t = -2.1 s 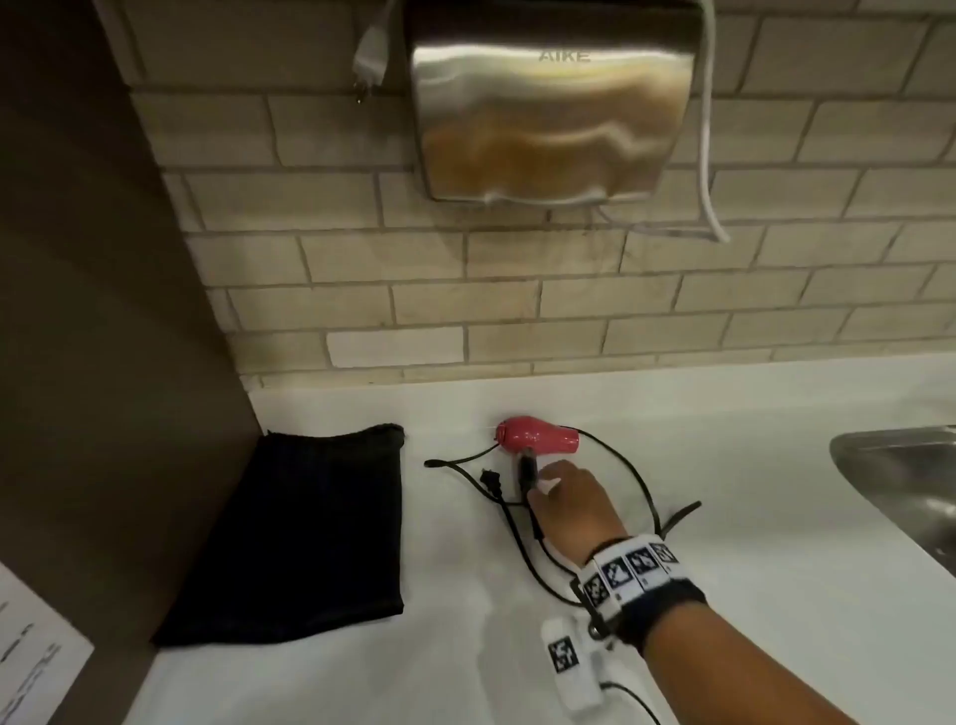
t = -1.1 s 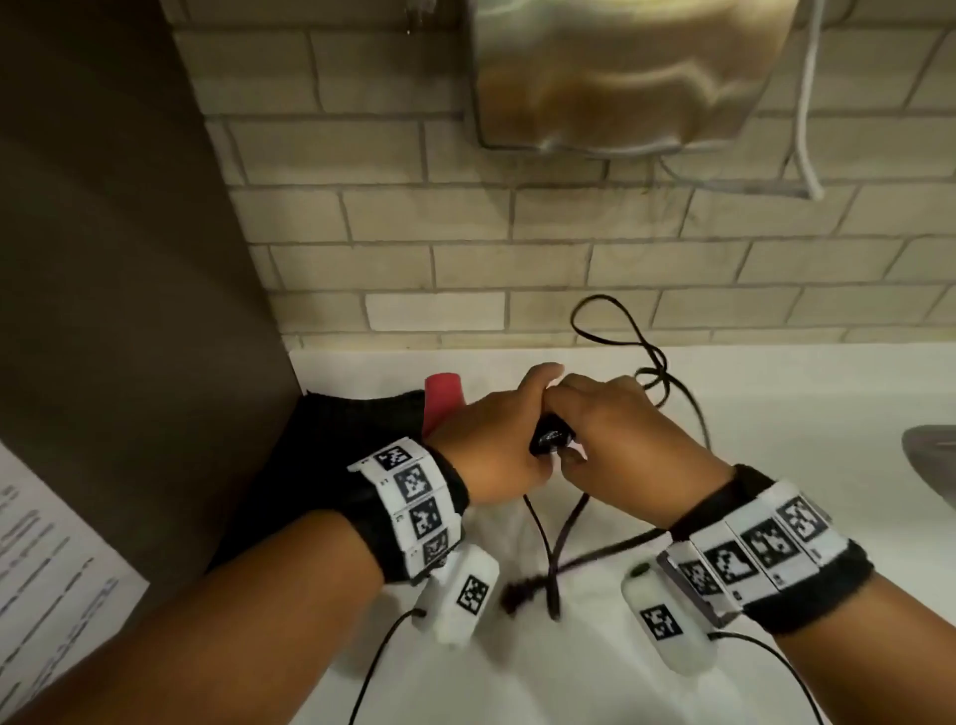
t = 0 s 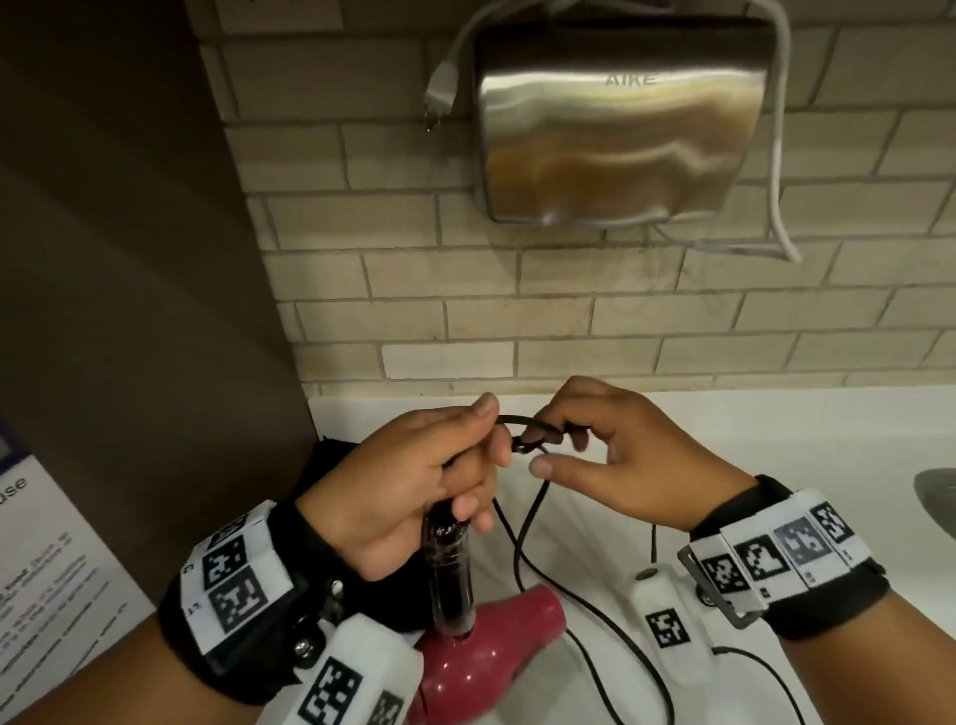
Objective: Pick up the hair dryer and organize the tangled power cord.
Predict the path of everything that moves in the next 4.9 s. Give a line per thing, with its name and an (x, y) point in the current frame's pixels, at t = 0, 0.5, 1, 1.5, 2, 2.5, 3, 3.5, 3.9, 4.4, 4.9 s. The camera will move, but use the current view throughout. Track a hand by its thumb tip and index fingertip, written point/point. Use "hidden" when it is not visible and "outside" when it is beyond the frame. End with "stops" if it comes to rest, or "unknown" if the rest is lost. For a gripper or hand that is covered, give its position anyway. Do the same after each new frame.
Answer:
red hair dryer with black cord: (475, 655) (384, 643) (455, 635) (444, 676) (472, 559) (459, 664) (430, 690) (443, 676) (479, 622) (437, 649) (436, 651)
left hand: (500, 388)/(508, 458) (370, 357)/(400, 400) (436, 382)/(474, 412) (432, 337)/(419, 395) (424, 344)/(465, 319) (475, 364)/(530, 484) (484, 413)/(430, 462) (450, 382)/(449, 426) (421, 357)/(431, 378) (474, 379)/(466, 442) (410, 350)/(432, 368)
right hand: (533, 463)/(524, 445) (616, 445)/(589, 427) (506, 384)/(506, 425) (548, 400)/(539, 420) (504, 506)/(535, 517) (481, 477)/(505, 448) (531, 447)/(521, 435) (529, 420)/(511, 431) (469, 522)/(480, 517) (498, 396)/(508, 401) (500, 499)/(502, 516)

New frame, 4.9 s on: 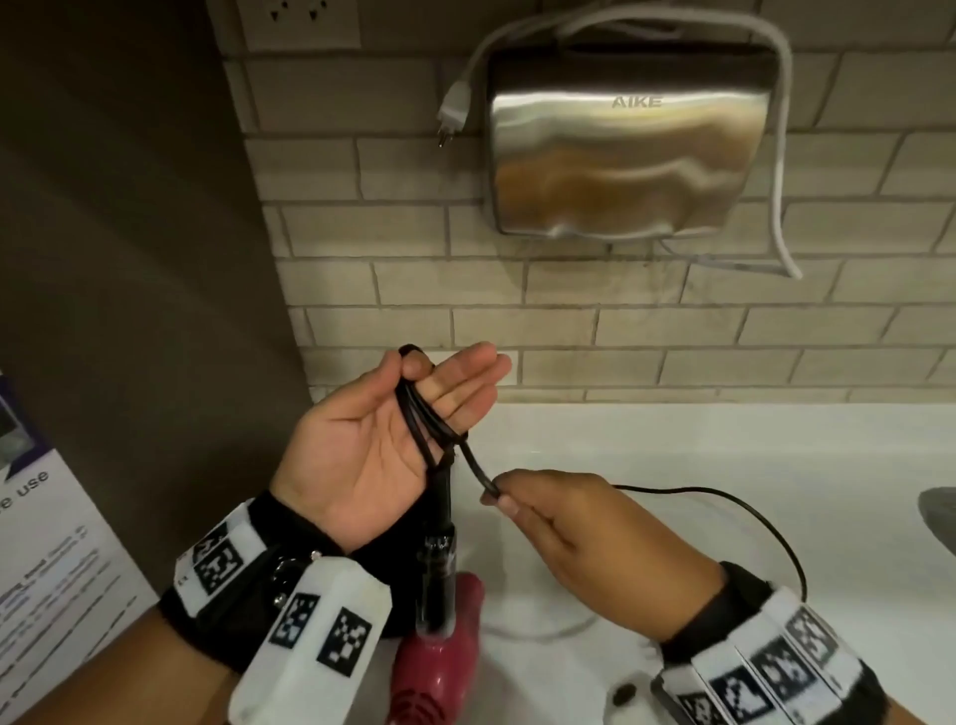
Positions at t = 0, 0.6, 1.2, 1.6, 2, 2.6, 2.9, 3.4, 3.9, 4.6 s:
red hair dryer with black cord: (436, 650) (446, 650) (446, 555) (432, 664) (454, 675) (426, 605) (480, 710) (439, 607) (446, 653) (427, 566)
left hand: (418, 356)/(439, 374) (475, 381)/(470, 449) (444, 375)/(451, 402) (492, 401)/(483, 507) (416, 353)/(425, 414) (498, 407)/(499, 476) (492, 420)/(467, 497) (405, 332)/(437, 384) (490, 408)/(483, 487) (472, 385)/(497, 429)
right hand: (502, 503)/(503, 520) (523, 392)/(522, 403) (487, 543)/(498, 549) (503, 449)/(522, 447) (530, 499)/(525, 522) (481, 497)/(483, 486) (519, 424)/(522, 432) (517, 554)/(541, 567) (519, 412)/(536, 429) (485, 533)/(503, 530)

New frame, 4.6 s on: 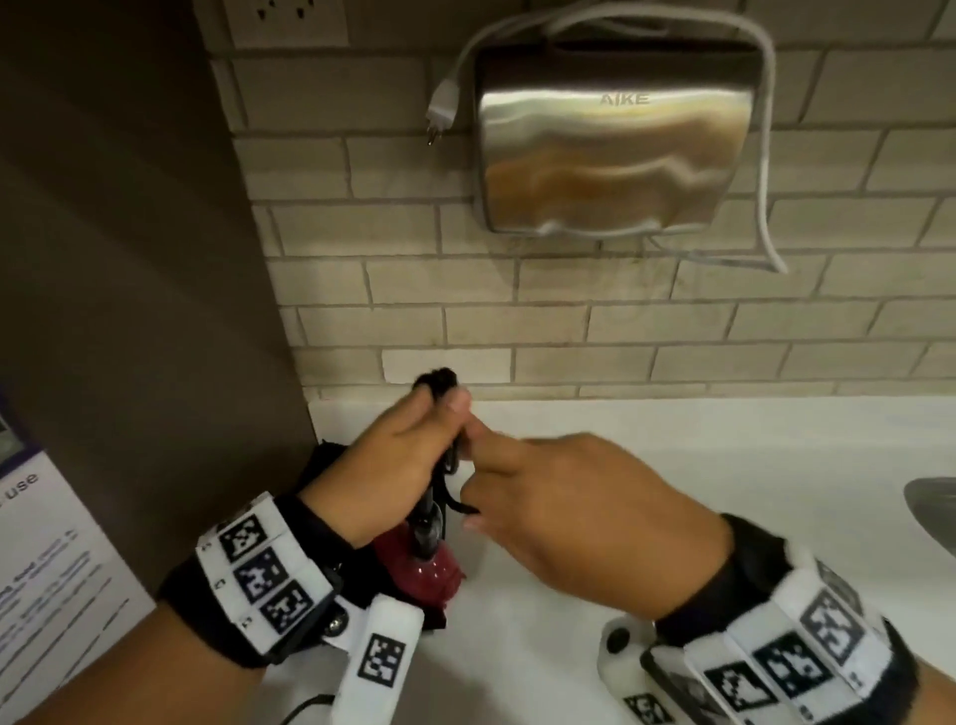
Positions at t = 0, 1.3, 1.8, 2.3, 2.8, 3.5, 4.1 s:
red hair dryer with black cord: (421, 562) (449, 605) (416, 624) (409, 619) (385, 609) (428, 658) (416, 650)
left hand: (464, 382)/(489, 425) (483, 442)/(500, 436) (482, 431)/(475, 454) (473, 431)/(471, 446) (445, 426)/(441, 441) (476, 436)/(475, 454) (482, 435)/(477, 452)
right hand: (478, 528)/(496, 525) (535, 410)/(513, 369) (519, 360)/(501, 371) (506, 396)/(483, 396) (524, 462)/(468, 401) (552, 431)/(534, 422) (510, 430)/(502, 422)

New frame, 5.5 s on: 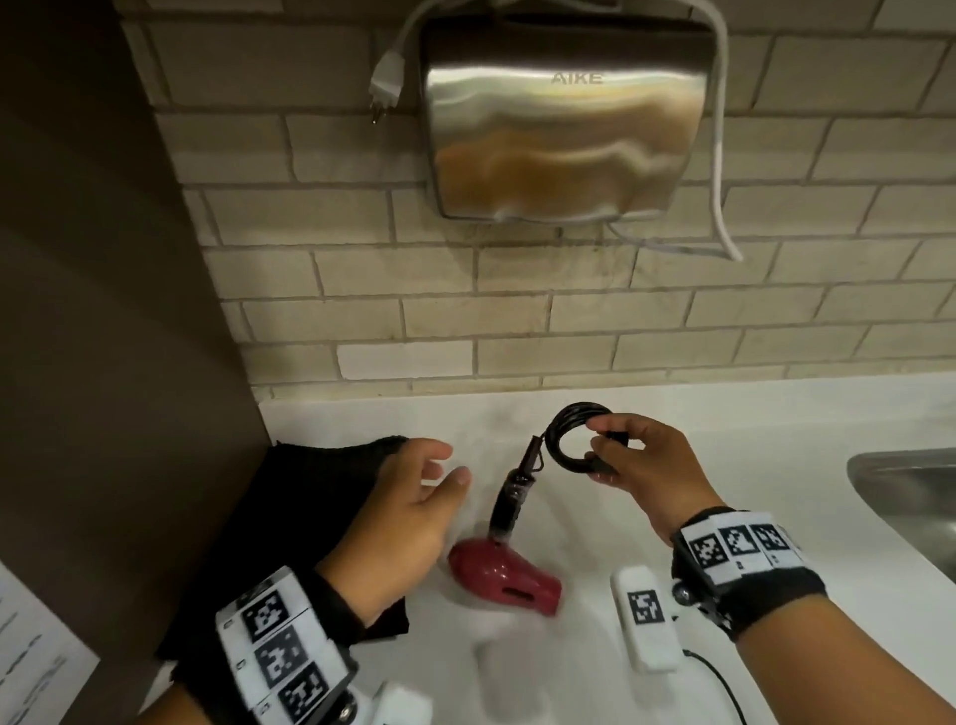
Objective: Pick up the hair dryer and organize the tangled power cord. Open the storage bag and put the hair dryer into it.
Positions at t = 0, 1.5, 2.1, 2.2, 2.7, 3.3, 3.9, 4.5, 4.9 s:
red hair dryer with black cord: (500, 571) (500, 531) (500, 531) (500, 531) (500, 531) (500, 531) (500, 531) (536, 552) (507, 532)
black drawstring storage bag: (306, 523) (306, 523) (281, 624) (319, 554) (310, 544) (360, 576) (378, 543) (367, 560) (385, 551)
left hand: (458, 471)/(457, 453) (320, 560)/(324, 553) (358, 464)/(355, 479) (354, 453)/(362, 455) (325, 504)/(341, 459) (290, 526)/(341, 530) (292, 562)/(338, 438) (286, 570)/(318, 453) (326, 525)/(336, 423)
right hand: (595, 444)/(587, 429) (382, 520)/(387, 503) (362, 560)/(324, 536) (406, 490)/(386, 477) (411, 432)/(393, 439) (429, 462)/(384, 479) (470, 539)/(447, 466) (607, 538)/(589, 504) (604, 524)/(607, 526)

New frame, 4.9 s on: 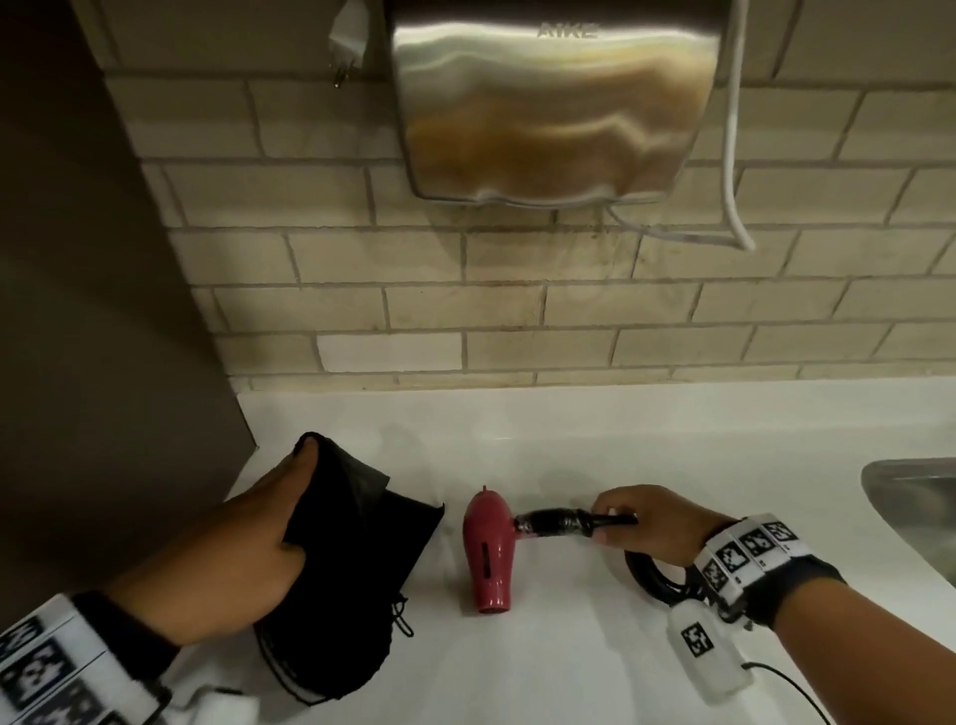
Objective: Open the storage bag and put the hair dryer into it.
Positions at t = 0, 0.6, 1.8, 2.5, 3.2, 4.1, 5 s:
red hair dryer with black cord: (491, 541) (411, 575) (446, 570) (432, 605) hidden hidden hidden
black drawstring storage bag: (347, 568) (351, 589) (407, 548) (402, 541) (379, 520) (475, 544) (431, 520)
left hand: (293, 532)/(306, 423) (337, 559)/(381, 434) (420, 663)/(399, 500) (387, 609)/(432, 554) (402, 601)/(457, 554) (448, 407)/(508, 410) (282, 467)/(227, 511)
right hand: (596, 535)/(600, 537) (571, 518)/(574, 535) (452, 484)/(431, 501) (462, 558)/(448, 548) (459, 516)/(412, 521) (464, 412)/(466, 429) (505, 360)/(488, 372)

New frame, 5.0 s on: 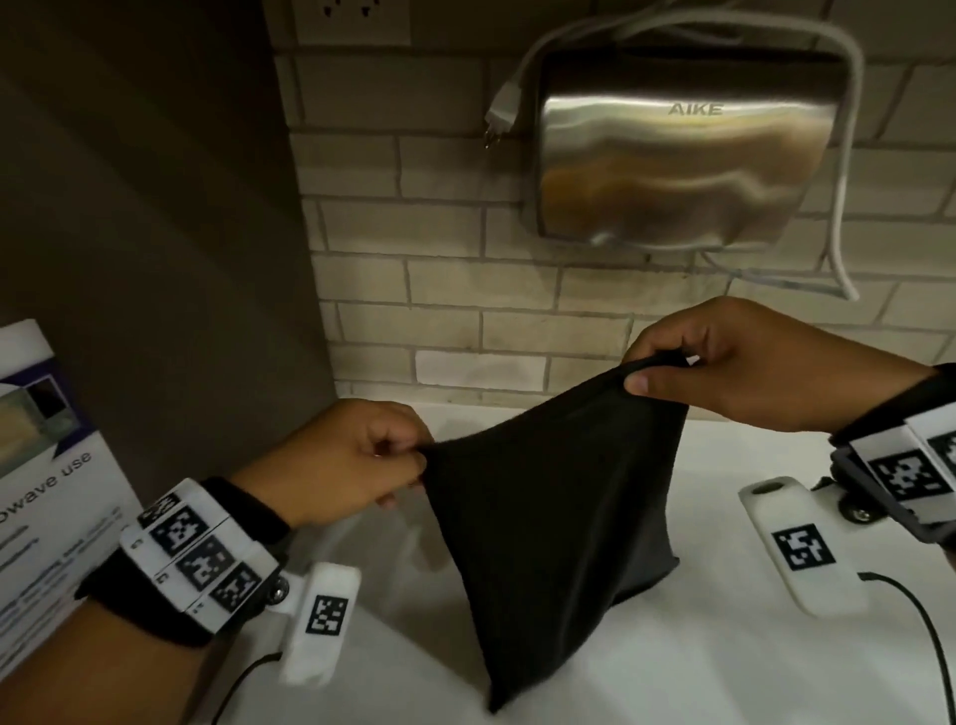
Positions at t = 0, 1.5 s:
black drawstring storage bag: (556, 516) (408, 498)
left hand: (413, 459)/(382, 489) (373, 438)/(355, 429)
right hand: (629, 383)/(613, 391) (411, 485)/(449, 457)

